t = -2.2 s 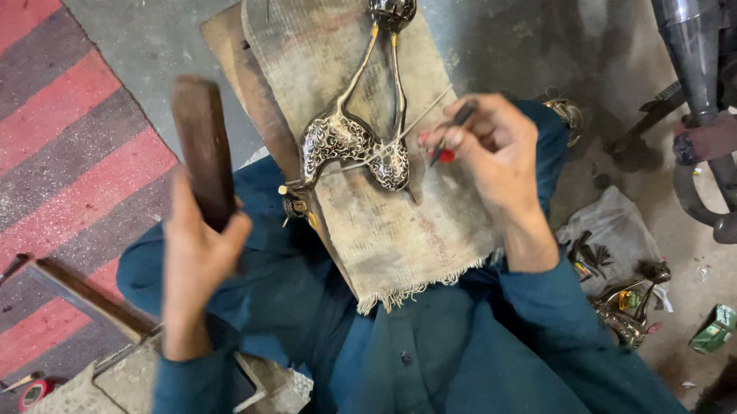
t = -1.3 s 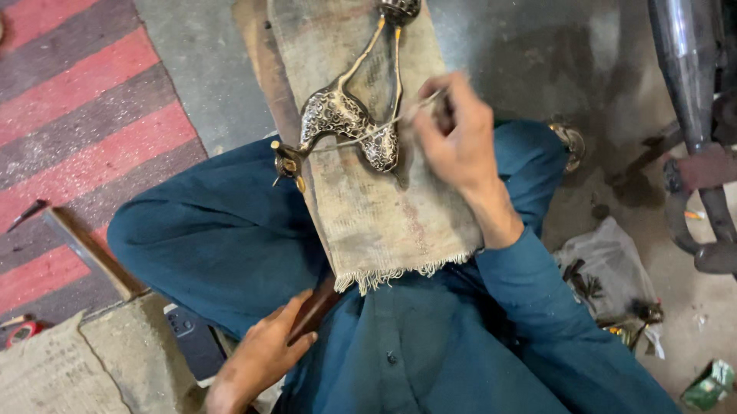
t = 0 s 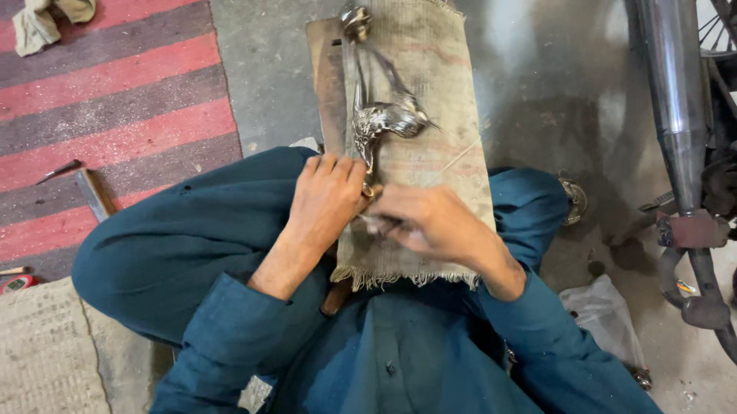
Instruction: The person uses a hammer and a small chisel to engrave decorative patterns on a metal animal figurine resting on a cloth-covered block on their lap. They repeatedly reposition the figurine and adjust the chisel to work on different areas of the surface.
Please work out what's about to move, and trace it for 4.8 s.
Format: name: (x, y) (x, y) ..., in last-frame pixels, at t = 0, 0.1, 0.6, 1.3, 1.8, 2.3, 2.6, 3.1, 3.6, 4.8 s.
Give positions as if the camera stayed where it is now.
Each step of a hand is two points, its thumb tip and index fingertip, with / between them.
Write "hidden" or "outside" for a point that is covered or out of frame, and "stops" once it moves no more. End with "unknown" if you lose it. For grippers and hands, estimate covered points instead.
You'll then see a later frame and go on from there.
dark wooden mallet stick: (335, 299) (335, 299) (335, 299) (335, 299) (335, 299) (278, 295) (254, 293) (337, 216) (334, 225) (320, 227)
small metal chisel: (389, 221) (396, 208) (473, 168) (469, 147) (470, 125) (424, 142) (418, 146) (421, 151) hidden hidden
engraved metal deer figurine: (382, 120) (376, 117) (405, 126) (379, 143) stops
thin white string: (443, 170) (446, 165) (413, 181) (408, 185) (406, 184) (393, 178) stops
left hand: (376, 190)/(358, 168) (363, 200)/(359, 167) (369, 209)/(370, 175) (371, 215)/(356, 180) (322, 196)/(308, 185) (340, 274)/(329, 271) (246, 333)/(231, 303) (333, 246)/(307, 215) (313, 220)/(329, 198) (303, 213)/(325, 196)
right hand: (380, 230)/(372, 214) (390, 211)/(384, 195) (436, 168)/(454, 155) (443, 142)/(442, 137) (461, 133)/(461, 115) (418, 148)/(416, 134) (414, 150)/(411, 139) (413, 155)/(417, 145) (416, 160)/(415, 149) (416, 165)/(415, 154)

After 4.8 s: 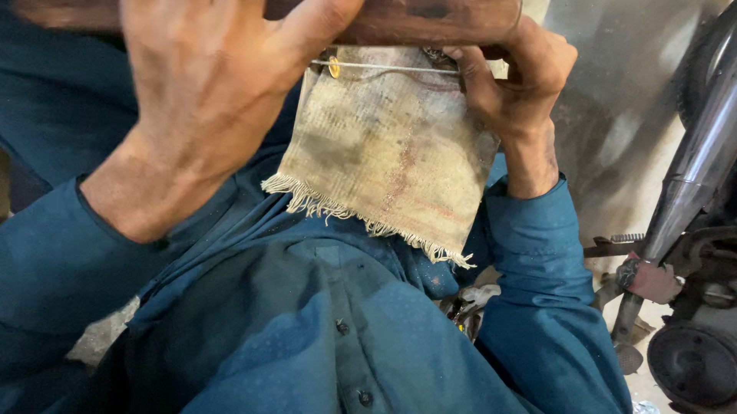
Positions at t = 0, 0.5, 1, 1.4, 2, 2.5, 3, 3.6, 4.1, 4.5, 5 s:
dark wooden mallet stick: (299, 16) (346, 18) (372, 11) outside outside outside outside outside outside outside outside
small metal chisel: hidden hidden hidden (506, 15) (495, 8) (506, 1) (521, 1) (503, 10) (504, 7) stops
left hand: (264, 16)/outside outside outside (277, 11)/outside outside (283, 22)/outside outside outside outside outside outside
right hand: (462, 46)/(473, 25) (459, 38)/(477, 33) (470, 37)/(469, 33) (484, 21)/outside (481, 12)/outside (499, 5)/outside (501, 9)/outside (489, 11)/outside (485, 12)/outside (486, 12)/outside (490, 4)/outside

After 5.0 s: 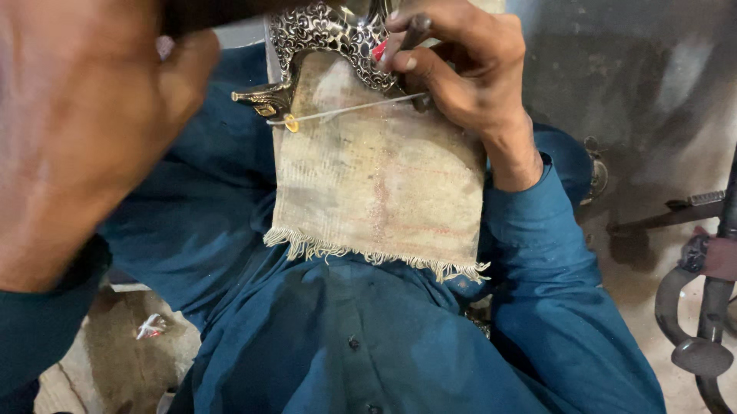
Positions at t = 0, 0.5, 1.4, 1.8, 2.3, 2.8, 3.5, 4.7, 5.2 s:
dark wooden mallet stick: (213, 14) (214, 13) outside outside outside (71, 130) (104, 81) (203, 215) (243, 229)
small metal chisel: (411, 37) (416, 20) (407, 15) (392, 16) hidden hidden outside hidden hidden
left hand: (176, 62)/(165, 16) (188, 55)/outside (201, 30)/outside (146, 27)/outside (139, 61)/outside (95, 173)/(55, 107) (101, 124)/(69, 61) (174, 234)/(190, 193) (204, 266)/(208, 252)
right hand: (399, 42)/(395, 18) (406, 34)/(410, 1) (393, 32)/outside (386, 37)/(387, 10) outside outside outside (342, 120)/(352, 117) (103, 237)/(102, 213)

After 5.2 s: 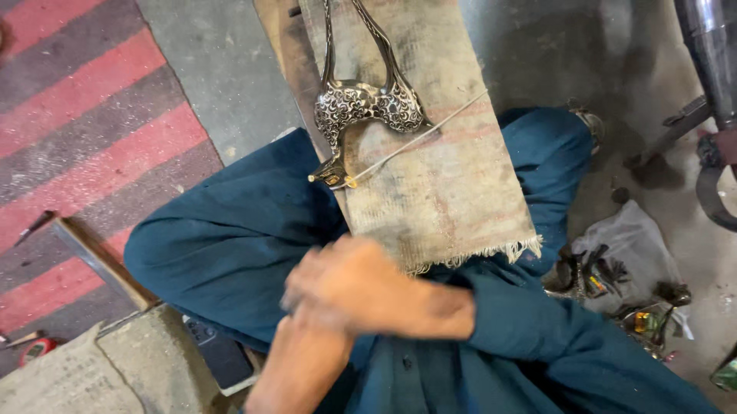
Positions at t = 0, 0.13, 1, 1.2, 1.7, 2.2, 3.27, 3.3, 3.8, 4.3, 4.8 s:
dark wooden mallet stick: (348, 288) (355, 288) (355, 288) (355, 288) (355, 288) (355, 288) (355, 288) (355, 288) (355, 288) (294, 247) (214, 194)
small metal chisel: hidden hidden (451, 215) (443, 216) (440, 214) (437, 211) (448, 302) (440, 311) (516, 149) outside outside
engraved metal deer figurine: (368, 105) (368, 105) (282, 101) (315, 84) outside (375, 49) stops
thin white string: (412, 143) (412, 143) (415, 221) (408, 217) (413, 158) (412, 210) (400, 124) stops
left hand: (341, 326)/(338, 314) (316, 296)/(314, 272) (268, 88)/(240, 84) (269, 63)/(262, 84) (211, 5)/(258, 19) (358, 109)/(367, 87) (400, 203)/(404, 172) (411, 216)/(415, 184) (316, 221)/(309, 223) (366, 237)/(359, 228) (223, 226)/(194, 187)
right hand: (302, 318)/(294, 301) (361, 235)/(357, 226) (430, 220)/(440, 214) (418, 225)/(425, 212) (357, 211)/(354, 179) (426, 235)/(403, 191) (439, 308)/(408, 280) (435, 314)/(410, 288) (513, 160)/(505, 137) outside (350, 10)/outside

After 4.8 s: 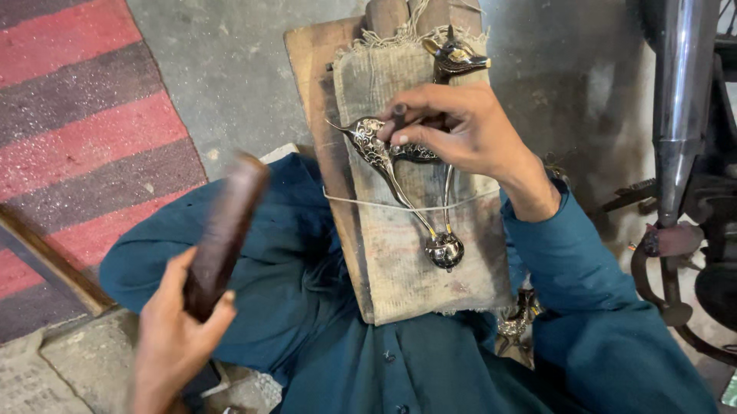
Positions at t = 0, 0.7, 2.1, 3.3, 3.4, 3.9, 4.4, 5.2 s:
dark wooden mallet stick: (219, 253) (302, 141) (273, 158) (297, 122) (296, 123) (276, 135) (274, 147) (288, 161)
small metal chisel: (398, 122) (404, 119) hidden (406, 119) (405, 117) (403, 119) (394, 105) (390, 119)
left hand: (231, 294)/(202, 252) (290, 196)/(263, 133) (267, 167)/(289, 100) (282, 168)/(276, 83) (286, 170)/(271, 91) (263, 157)/(287, 76) (277, 195)/(248, 129) (295, 218)/(265, 158)
right hand: (400, 134)/(390, 112) (407, 128)/(396, 107) (406, 137)/(403, 122) (406, 129)/(399, 99) (406, 129)/(399, 100) (403, 131)/(399, 104) (397, 124)/(386, 97) (395, 128)/(384, 100)

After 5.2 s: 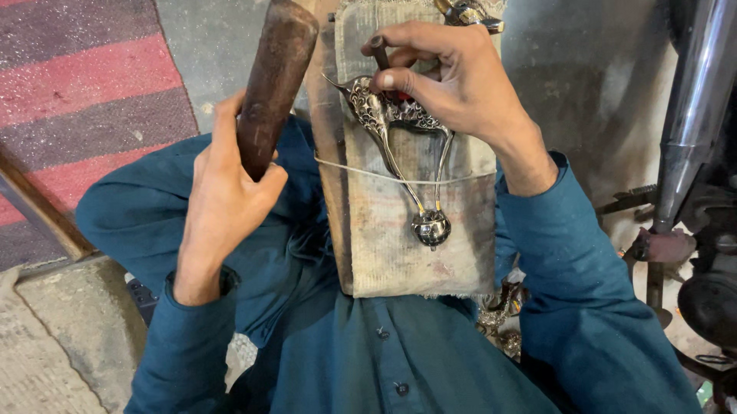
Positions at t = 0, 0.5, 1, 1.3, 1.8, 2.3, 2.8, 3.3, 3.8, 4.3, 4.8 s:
dark wooden mallet stick: (269, 98) (279, 83) (274, 68) (270, 67) (265, 46) (259, 58) (254, 29) (266, 58) (278, 57) (263, 53) (237, 69)
small metal chisel: (382, 63) (385, 62) (385, 64) (386, 64) (386, 62) (385, 60) (383, 53) (384, 52) (382, 50) (372, 57) (382, 43)
left hand: (273, 162)/(245, 91) (265, 138)/(246, 56) (252, 118)/(261, 28) (251, 107)/(254, 16) (251, 103)/(260, 14) (250, 96)/(253, 2) (253, 84)/outside (255, 98)/outside (268, 122)/(249, 26) (256, 110)/(239, 18) (255, 121)/(213, 41)

